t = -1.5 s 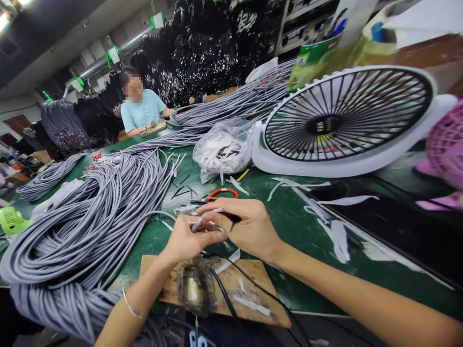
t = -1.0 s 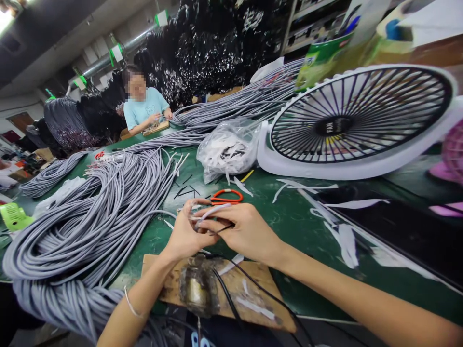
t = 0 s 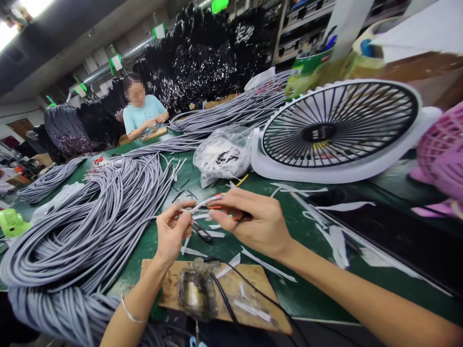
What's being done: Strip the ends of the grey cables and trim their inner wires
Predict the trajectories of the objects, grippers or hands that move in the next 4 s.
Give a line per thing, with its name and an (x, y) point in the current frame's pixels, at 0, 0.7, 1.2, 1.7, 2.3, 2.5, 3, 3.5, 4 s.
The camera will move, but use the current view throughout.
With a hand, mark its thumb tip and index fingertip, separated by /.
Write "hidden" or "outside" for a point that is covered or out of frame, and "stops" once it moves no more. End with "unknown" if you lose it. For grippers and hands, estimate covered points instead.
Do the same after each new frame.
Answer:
grey cable: (194, 209) (193, 218) (189, 223) (189, 215) (202, 216) (207, 220) (199, 221) (190, 216) (190, 218)
thin black pick tool: (239, 218) (227, 240) (220, 236) (225, 226) (269, 215) (256, 209) (242, 211) hidden hidden
left hand: (191, 213)/(195, 205) (190, 213)/(193, 220) (171, 202)/(172, 214) (180, 210)/(179, 201) (206, 215)/(212, 220) (217, 221)/(223, 235) (201, 221)/(212, 215) (192, 212)/(199, 207) (196, 212)/(200, 208)
right hand: (212, 204)/(208, 207) (208, 219)/(198, 219) (211, 218)/(201, 229) (216, 216)/(208, 227) (220, 212)/(215, 217) (217, 207)/(216, 215) (213, 208)/(226, 224) (215, 203)/(221, 223) (210, 216)/(222, 240)

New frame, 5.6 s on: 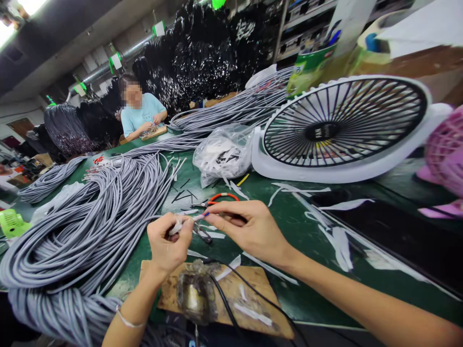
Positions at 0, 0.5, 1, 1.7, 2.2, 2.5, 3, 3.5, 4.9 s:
grey cable: (188, 223) (185, 214) (187, 226) (202, 232) (180, 214) (208, 228) (190, 219) (191, 221) (186, 216)
black thread snips: (203, 235) (203, 235) (203, 235) (203, 235) (203, 235) (203, 235) (203, 235) hidden (194, 228)
thin black pick tool: hidden hidden hidden (225, 205) (216, 252) (223, 229) (232, 196) hidden hidden
left hand: (190, 218)/(193, 226) (186, 212)/(190, 220) (190, 219)/(192, 214) (210, 232)/(211, 244) (185, 210)/(192, 220) (205, 234)/(208, 242) (185, 218)/(194, 228) (187, 217)/(187, 241) (193, 219)/(202, 211)
right hand: (203, 216)/(200, 222) (200, 213)/(193, 203) (198, 220)/(195, 230) (206, 218)/(209, 223) (206, 229)/(201, 241) (212, 204)/(212, 213) (214, 201)/(215, 209) (201, 227)/(193, 218) (198, 229)/(194, 235)

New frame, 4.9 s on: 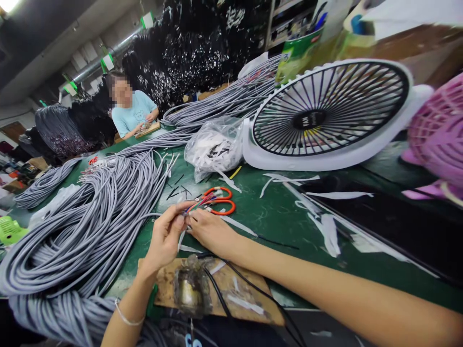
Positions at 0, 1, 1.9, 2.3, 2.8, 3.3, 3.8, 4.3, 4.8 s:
grey cable: (178, 214) (168, 224) (170, 223) (184, 217) (183, 215) (180, 213) (176, 222) (176, 212) (172, 216)
black thread snips: (190, 225) (199, 219) (203, 201) (217, 223) (216, 213) (215, 220) (215, 215) (215, 214) (209, 210)
left hand: (184, 216)/(193, 208) (179, 228)/(175, 241) (179, 221)/(181, 223) (187, 215)/(192, 220) (182, 211)/(182, 205) (182, 210)/(191, 223) (172, 209)/(176, 208) (178, 212)/(183, 212) (173, 207)/(174, 215)
right hand: (192, 226)/(189, 232) (193, 214)/(190, 216) (193, 205)/(195, 211) (194, 212)/(196, 222) (196, 208)/(197, 219) (197, 213)/(203, 227) (194, 214)/(194, 222) (192, 213)/(193, 221) (191, 211)/(194, 222)

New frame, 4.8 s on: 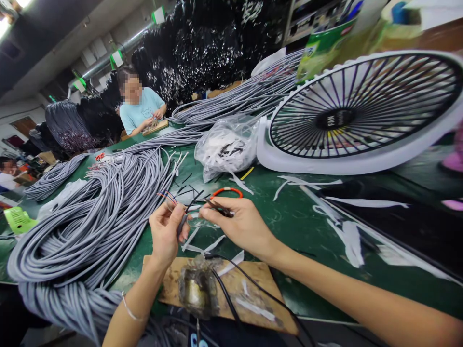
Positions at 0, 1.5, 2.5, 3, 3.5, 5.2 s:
orange-handled scissors: (219, 198) (213, 211) (218, 204) (224, 202) (243, 194) (243, 194)
black thread snips: (221, 209) (211, 229) stops
left hand: (183, 205)/(182, 213) (189, 210)/(193, 229) (177, 208)/(180, 216) unknown
right hand: (201, 209)/(204, 221) (206, 211)/(212, 212) (208, 201)/(218, 210) (224, 201)/(232, 201) (213, 210)/(211, 212) (205, 224)/(197, 217)

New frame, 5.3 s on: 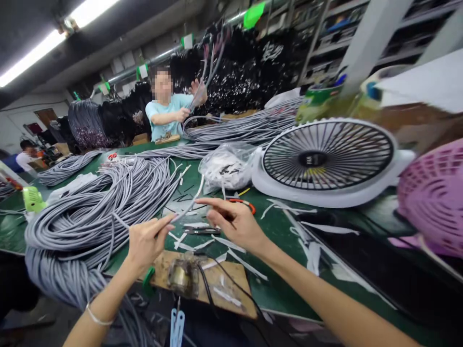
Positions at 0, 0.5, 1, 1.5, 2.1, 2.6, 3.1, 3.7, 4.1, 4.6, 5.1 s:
grey cable: (177, 218) (204, 219) (208, 202) (203, 198) (200, 200) (203, 202) (198, 201) (201, 204) (192, 201) (197, 197) (201, 200)
thin black pick tool: hidden (233, 203) (250, 192) (228, 197) hidden hidden (206, 206) hidden hidden hidden hidden
left hand: (169, 222)/(174, 214) (201, 227)/(201, 230) (208, 206)/(215, 204) (201, 203)/(207, 197) (199, 203)/(205, 195) (200, 205)/(209, 201) (198, 202)/(201, 201) (199, 205)/(203, 207) (191, 203)/(195, 204) (196, 197)/(202, 208) (200, 201)/(204, 204)
right hand: (203, 212)/(194, 208) (209, 194)/(210, 206) (218, 185)/(218, 195) (208, 192)/(213, 189) (208, 199)/(213, 213) (206, 201)/(207, 211) (210, 199)/(213, 210) (206, 204)/(208, 216) (190, 221)/(194, 232) (207, 198)/(210, 212) (206, 198)/(212, 217)

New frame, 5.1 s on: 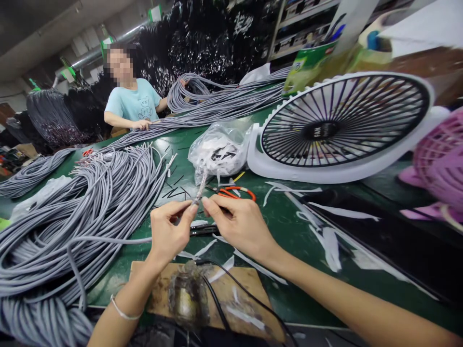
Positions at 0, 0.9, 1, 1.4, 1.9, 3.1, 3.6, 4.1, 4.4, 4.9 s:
grey cable: (195, 202) (192, 202) (191, 203) (196, 205) (183, 200) (181, 195) (195, 199) (182, 210) (194, 204) (187, 204)
thin black pick tool: hidden hidden hidden hidden (214, 212) hidden hidden hidden (225, 192) (218, 219)
left hand: (195, 205)/(200, 206) (192, 204)/(197, 216) (191, 205)/(197, 214) (194, 211)/(197, 216) (184, 198)/(188, 214) (185, 198)/(189, 205) (197, 203)/(196, 198) (183, 195)/(182, 209) (199, 203)/(197, 214) (187, 207)/(189, 208)
right hand: (202, 200)/(212, 222) (206, 199)/(211, 212) (207, 199)/(212, 212) (205, 201)/(212, 216) (201, 205)/(208, 221) (194, 206)/(206, 208) (199, 206)/(199, 208) (193, 207)/(198, 213) (208, 189)/(211, 194) (205, 208)/(206, 224)

